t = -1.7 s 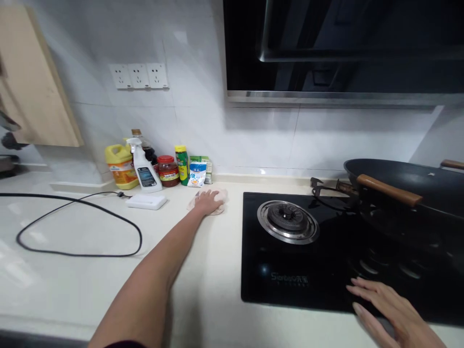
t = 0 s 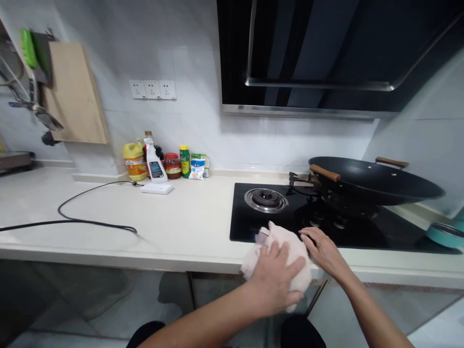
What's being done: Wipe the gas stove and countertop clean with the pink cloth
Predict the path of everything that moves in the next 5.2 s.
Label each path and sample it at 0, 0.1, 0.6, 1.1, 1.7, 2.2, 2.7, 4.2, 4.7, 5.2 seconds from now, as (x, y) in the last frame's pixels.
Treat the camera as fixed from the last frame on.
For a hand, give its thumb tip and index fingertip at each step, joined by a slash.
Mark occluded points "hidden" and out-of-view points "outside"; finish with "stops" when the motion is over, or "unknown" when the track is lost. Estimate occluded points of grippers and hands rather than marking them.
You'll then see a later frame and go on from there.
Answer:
pink cloth: (279, 259) (298, 258) (258, 235) (236, 243) (285, 222) (264, 200) (250, 185) (289, 209) hidden hidden
left hand: (304, 299)/(303, 260) (329, 294)/(321, 251) (273, 242)/(266, 223) (235, 229)/(236, 213) (239, 211)/(243, 209) (238, 208)/(242, 209) (225, 193)/(229, 193) (228, 206)/(231, 209) (233, 203)/(236, 206) (227, 200)/(229, 203)
right hand: (304, 237)/(299, 235) (316, 230)/(307, 229) (313, 231)/(311, 230) (239, 244)/(237, 232) (282, 217)/(285, 214) unknown

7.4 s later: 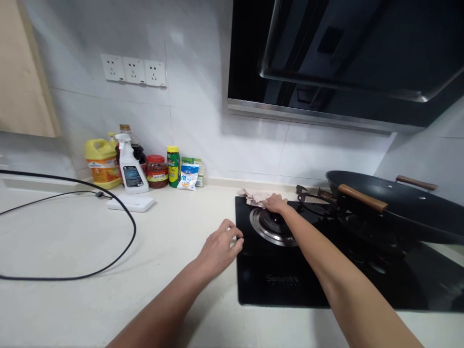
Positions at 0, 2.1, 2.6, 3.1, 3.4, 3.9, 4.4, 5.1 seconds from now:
pink cloth: hidden (311, 234) (287, 232) (259, 231) (240, 229) (260, 315) (261, 286) (261, 261)
left hand: (241, 239)/(243, 241) (243, 244)/(245, 250) (251, 249)/(254, 253) (232, 225)/(234, 229) (222, 221)/(224, 225) (219, 221)/(220, 224) (219, 223)/(221, 226) (224, 228)/(225, 232)

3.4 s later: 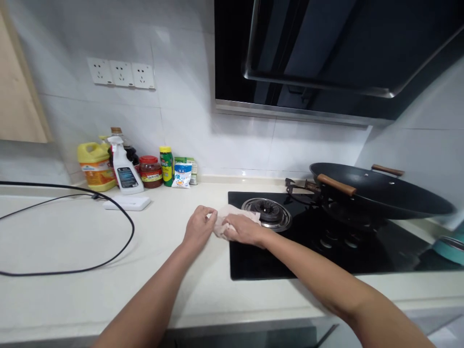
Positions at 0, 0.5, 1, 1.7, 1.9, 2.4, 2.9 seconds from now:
pink cloth: (232, 220) (248, 285) (249, 265) (251, 247) (237, 233) (222, 308) (368, 293)
left hand: (215, 213)/(216, 217) (211, 214)/(213, 217) (212, 215)/(214, 219) (217, 219)/(218, 224) (215, 219)/(217, 223) (214, 219)/(214, 223) (218, 222)/(218, 226)
right hand: (225, 232)/(223, 227) (250, 308)/(247, 295) unknown

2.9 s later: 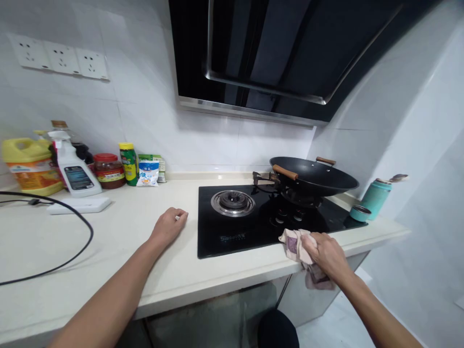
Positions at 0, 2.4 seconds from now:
left hand: (186, 214)/(186, 219) (195, 218)/(194, 223)

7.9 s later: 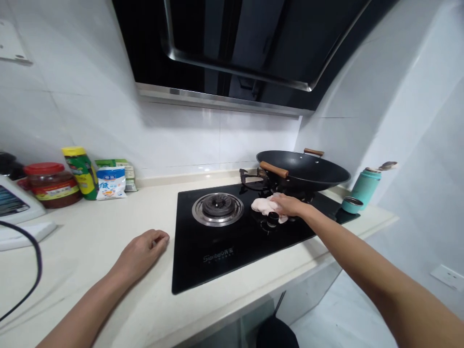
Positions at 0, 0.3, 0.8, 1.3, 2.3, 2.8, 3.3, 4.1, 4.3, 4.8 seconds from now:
pink cloth: (270, 207) (274, 201) (322, 216) (274, 239) (237, 223) (237, 227) (161, 334) (324, 238) (333, 229) (235, 298)
left hand: (169, 239)/(169, 242) (169, 237)/(168, 241) (169, 239)/(170, 242) (176, 243)/(178, 246) (164, 240)/(168, 242) (167, 240)/(172, 240) (160, 239)/(164, 241) stops
right hand: (277, 213)/(269, 202) (269, 205)/(273, 197) (319, 215)/(323, 210) (276, 247)/(280, 241) (238, 209)/(240, 202) (220, 229)/(230, 217) outside/(133, 334) (320, 229)/(323, 229) (331, 225)/(339, 223) (218, 306)/(227, 288)

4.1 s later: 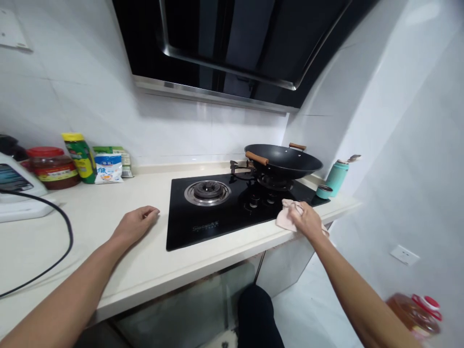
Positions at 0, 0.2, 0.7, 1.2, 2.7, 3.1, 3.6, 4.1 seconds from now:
pink cloth: (294, 216) (303, 209) (216, 254) (232, 247) (187, 266) (289, 230) (240, 246) (176, 288)
left hand: (158, 213)/(158, 216) (159, 212)/(160, 215) (159, 212)/(160, 216) (159, 212)/(158, 215) (149, 246)/(149, 236) (154, 250)/(157, 245) (159, 254)/(157, 240) (178, 301)/(171, 262)
right hand: (291, 208)/(294, 209) (302, 206)/(308, 204) (202, 259)/(210, 247) (222, 269)/(227, 251) (178, 286)/(170, 274) (287, 245)/(282, 228) (237, 266)/(229, 247) (188, 284)/(178, 260)

